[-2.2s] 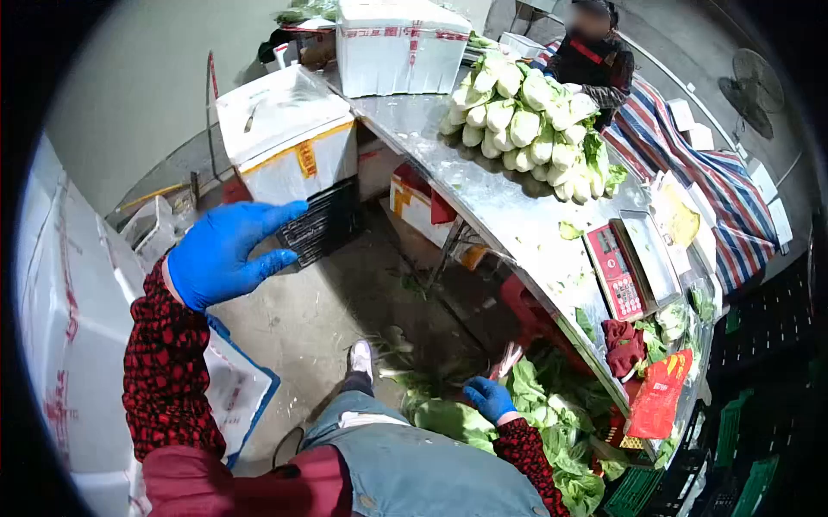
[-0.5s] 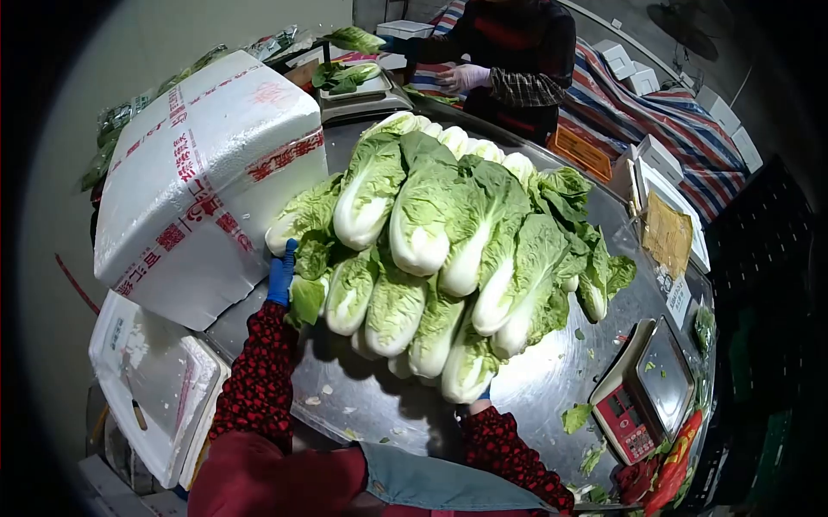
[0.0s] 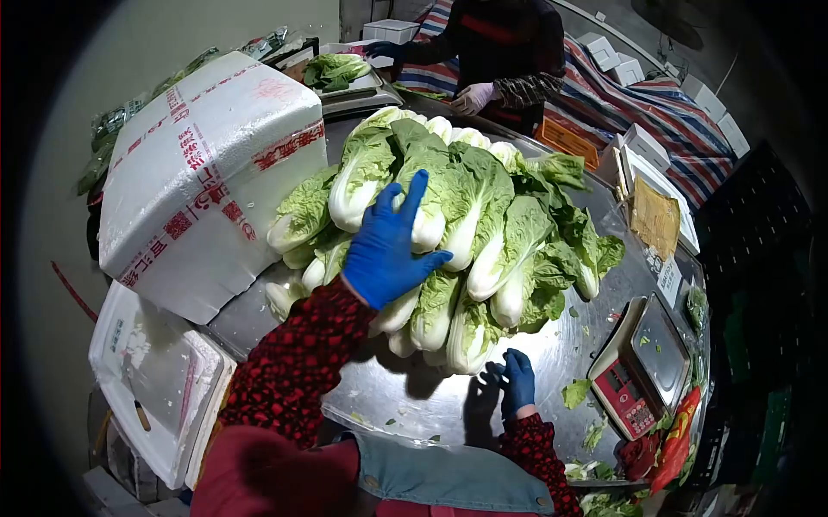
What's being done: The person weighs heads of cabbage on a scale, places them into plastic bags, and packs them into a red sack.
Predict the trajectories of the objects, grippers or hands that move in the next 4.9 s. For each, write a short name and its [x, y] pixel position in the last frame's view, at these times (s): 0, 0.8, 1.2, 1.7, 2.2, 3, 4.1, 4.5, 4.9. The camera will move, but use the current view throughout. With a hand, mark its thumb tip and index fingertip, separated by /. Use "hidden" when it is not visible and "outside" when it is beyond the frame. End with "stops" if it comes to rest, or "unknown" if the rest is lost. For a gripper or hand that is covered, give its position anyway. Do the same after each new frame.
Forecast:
large napa cabbage: [431, 196] [617, 337] [694, 347] [667, 372] stops
small napa cabbage: [589, 258] [589, 258] [589, 258] [589, 258] [590, 265] [561, 374] [636, 401] [662, 333] [656, 346]
left hand: [435, 251]/[415, 179] [563, 437]/[592, 389] [529, 400]/[545, 377] [515, 328]/[531, 288] [517, 323]/[534, 285] [576, 368]/[577, 368] [659, 415]/[652, 402] [684, 350]/[676, 345] [661, 361]/[658, 344]
right hand: [507, 357]/[505, 351] [609, 404]/[599, 375] [674, 376]/[694, 376] [598, 348]/[611, 332] [571, 289]/[585, 289] [598, 417]/[601, 411] [622, 439]/[631, 429] [625, 483]/[631, 485] [660, 481]/[651, 480]

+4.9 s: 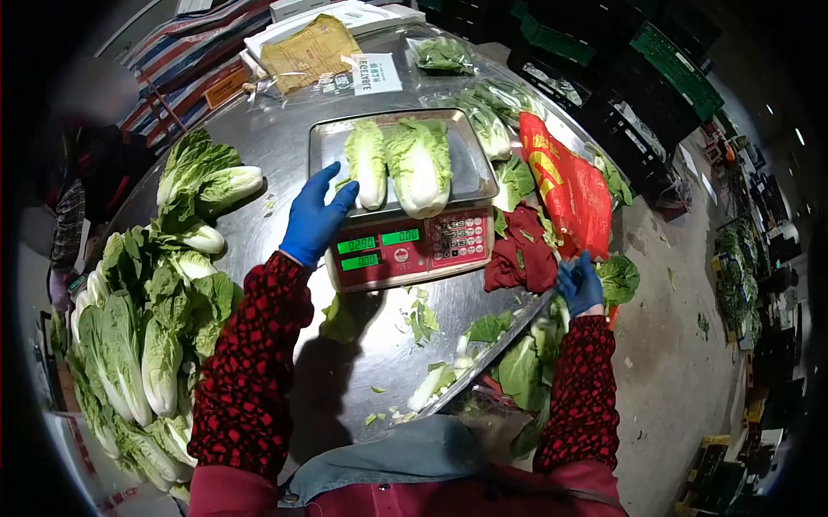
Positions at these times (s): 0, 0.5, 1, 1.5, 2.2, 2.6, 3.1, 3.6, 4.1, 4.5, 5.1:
large napa cabbage: [419, 165] [419, 165] [419, 165] [419, 165] [404, 173] [295, 365] [297, 372] hidden hidden hidden hidden
small napa cabbage: [366, 163] [366, 163] [366, 163] [366, 163] [316, 199] [295, 394] [278, 406] hidden hidden hidden hidden
red woven sack: [567, 187] [566, 177] [294, 169] [308, 369] [308, 369] [308, 369] [297, 375] [323, 406] [321, 457] [329, 492] outside
left hand: [352, 190]/[338, 172] [391, 351]/[360, 310] [430, 468]/[452, 445] [333, 329]/[326, 288] [305, 238]/[308, 203] [308, 419]/[281, 390] [275, 446]/[251, 439] [305, 438]/[301, 429] [284, 467]/[279, 450] [305, 515]/[292, 509] outside
right hand: [585, 253]/[574, 259] [617, 214]/[615, 214] [303, 359]/[275, 353] [367, 313]/[367, 270] [444, 229]/[418, 200] [330, 420]/[322, 359] [382, 330]/[348, 326] [310, 445]/[304, 447] [306, 449]/[319, 445] outside/[275, 503] outside

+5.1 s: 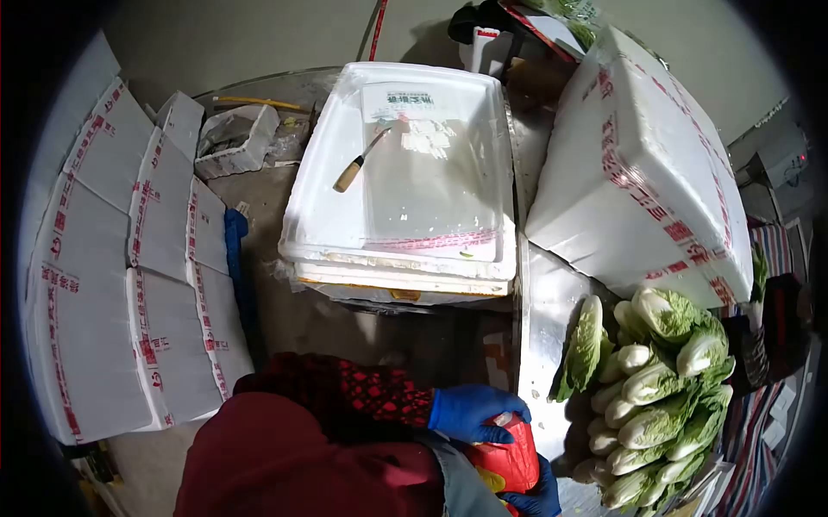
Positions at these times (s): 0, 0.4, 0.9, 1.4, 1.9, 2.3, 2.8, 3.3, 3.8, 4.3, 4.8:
red woven sack: [502, 459] [474, 389] hidden hidden hidden [520, 345] [504, 331] [472, 281] [482, 269] [546, 247] outside
clear printed plastic bag: [424, 168] [424, 168] [424, 168] [424, 168] [424, 168] [418, 163] [425, 160] [430, 153] [436, 169] [550, 160] outside
left hand: [508, 441]/[525, 419] [426, 362]/[437, 353] [414, 349]/[427, 345] [411, 297]/[422, 295] [422, 233]/[425, 222] [416, 210]/[415, 208] [426, 198]/[427, 199] [436, 188]/[438, 186] [456, 255]/[468, 249] [484, 299]/[495, 239] outside

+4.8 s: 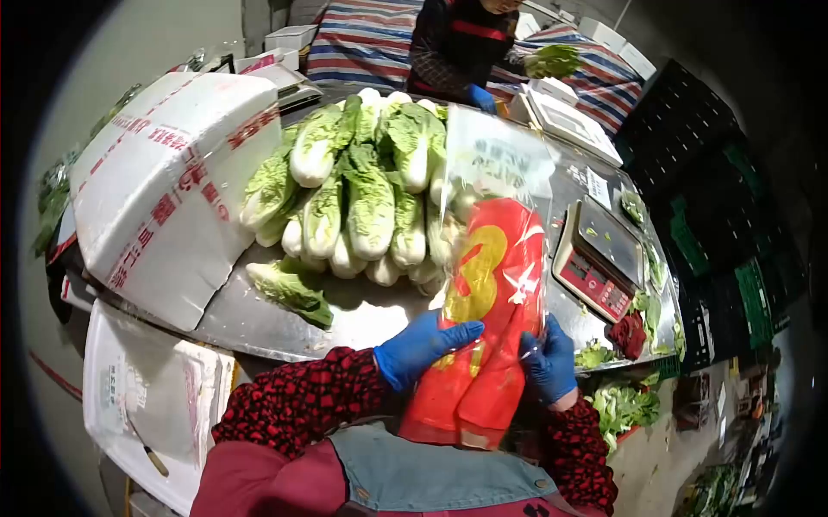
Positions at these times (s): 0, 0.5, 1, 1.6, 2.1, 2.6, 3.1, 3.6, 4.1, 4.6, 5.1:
large napa cabbage: hidden hidden hidden [564, 255] [540, 316] stops
red woven sack: [481, 323] [606, 297] [595, 257] [684, 308] [653, 313] stops
clear printed plastic bag: [494, 246] [618, 315] [608, 294] [633, 256] [544, 329] [530, 342] [532, 356] [540, 359] [530, 355] [532, 344] [530, 326]
left hand: [481, 329]/[487, 321] [585, 258]/[588, 296] [603, 231]/[604, 273] [638, 221]/[631, 237] [504, 382]/[501, 393] [480, 398]/[477, 410] [483, 409]/[475, 415] [489, 408]/[487, 415] [467, 422]/[466, 427] [489, 381]/[510, 374] [481, 333]/[476, 348]
right hand: [518, 331]/[527, 328] [643, 298]/[641, 288] [654, 277]/[655, 264] [677, 358]/[671, 348] [565, 366]/[572, 360] [542, 408]/[543, 401] [547, 427]/[548, 426] [495, 428]/[499, 420] [515, 509]/[518, 503] [549, 396]/[548, 383] [546, 386]/[558, 364]

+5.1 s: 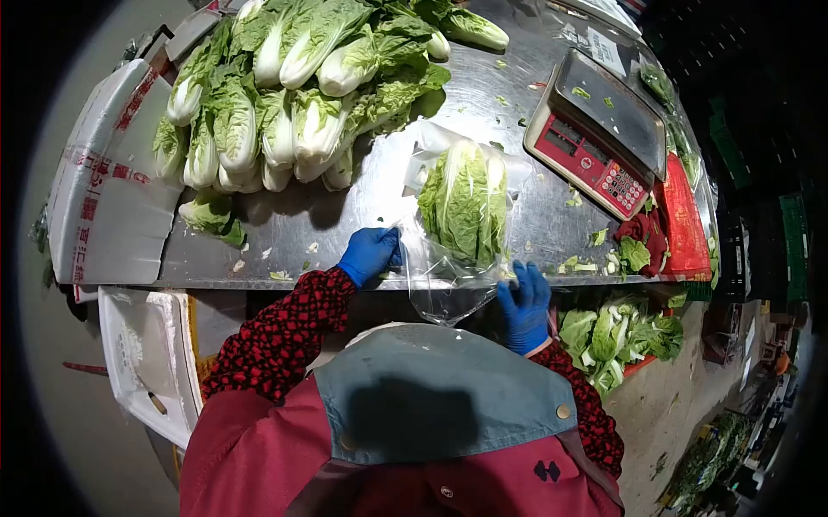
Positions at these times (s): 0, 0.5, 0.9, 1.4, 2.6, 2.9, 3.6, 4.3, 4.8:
large napa cabbage: [463, 203] [463, 203] [463, 203] [467, 188] [707, 180] hidden hidden hidden hidden
clear printed plastic bag: [459, 220] [461, 209] [466, 206] [471, 196] [708, 179] hidden hidden hidden hidden
slender napa cabbage: [321, 41] [321, 41] [321, 41] [321, 41] [321, 41] [321, 41] [237, 35] [609, 46] [600, 89]
pale green napa cabbage: [360, 62] [360, 62] [360, 62] [360, 62] [360, 62] [362, 50] [356, 65] [648, 84] [630, 106]
left hand: [399, 231]/[399, 250] [404, 230]/[406, 234] [411, 164]/[420, 176] [423, 180]/[415, 188] [537, 170]/[544, 140] [385, 56]/[375, 18] [218, 77]/[242, 61] [609, 84]/[587, 60] [501, 39]/outside
right hand: [492, 308]/[498, 280] [532, 228]/[525, 242] [534, 226]/[527, 242] [467, 228]/[485, 185] [723, 193]/[708, 185] [693, 176]/[688, 165] [354, 74]/[368, 58] [642, 111]/[656, 99] [662, 163]/[691, 155]

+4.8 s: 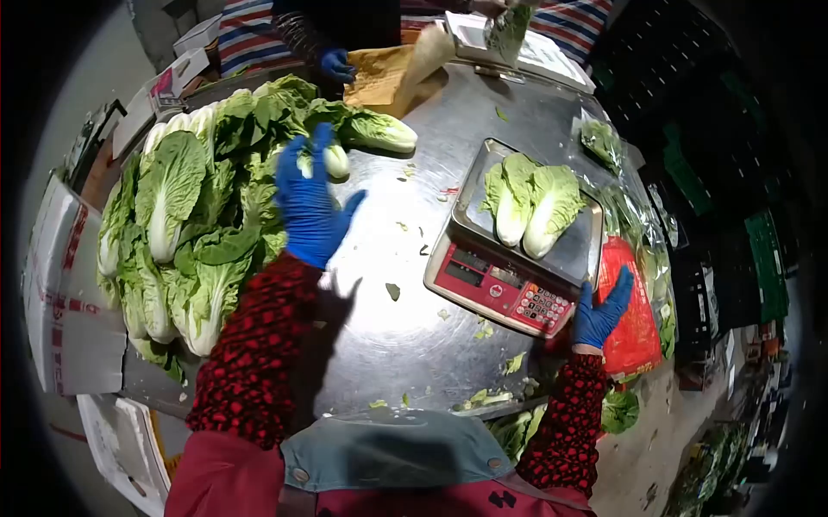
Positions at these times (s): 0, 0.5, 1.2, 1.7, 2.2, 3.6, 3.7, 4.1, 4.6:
dark red cloth: [575, 346] [575, 346] [575, 346] [575, 346] hidden [581, 268] [476, 197] [365, 183] [492, 359]
slender napa cabbage: [512, 198] [512, 198] [512, 198] [512, 198] [539, 191] [279, 197] [280, 199] [284, 204] [288, 199]
leafy napa cabbage: [292, 236] [292, 236] [292, 236] [373, 219] [486, 130] [518, 187] stops
left hand: [361, 192]/[329, 130] [259, 191]/[238, 162] [331, 240]/[307, 198] [368, 253]/[377, 255] [499, 171]/[479, 153] [294, 226]/[289, 214] stops
right hand: [586, 283]/[625, 268] [632, 352]/[630, 363] [631, 336]/[627, 336] [538, 266]/[556, 244] [544, 210]/[558, 201] [642, 213]/[630, 191] [514, 109]/[512, 105] [335, 238]/[346, 202] [527, 372]/[534, 357]

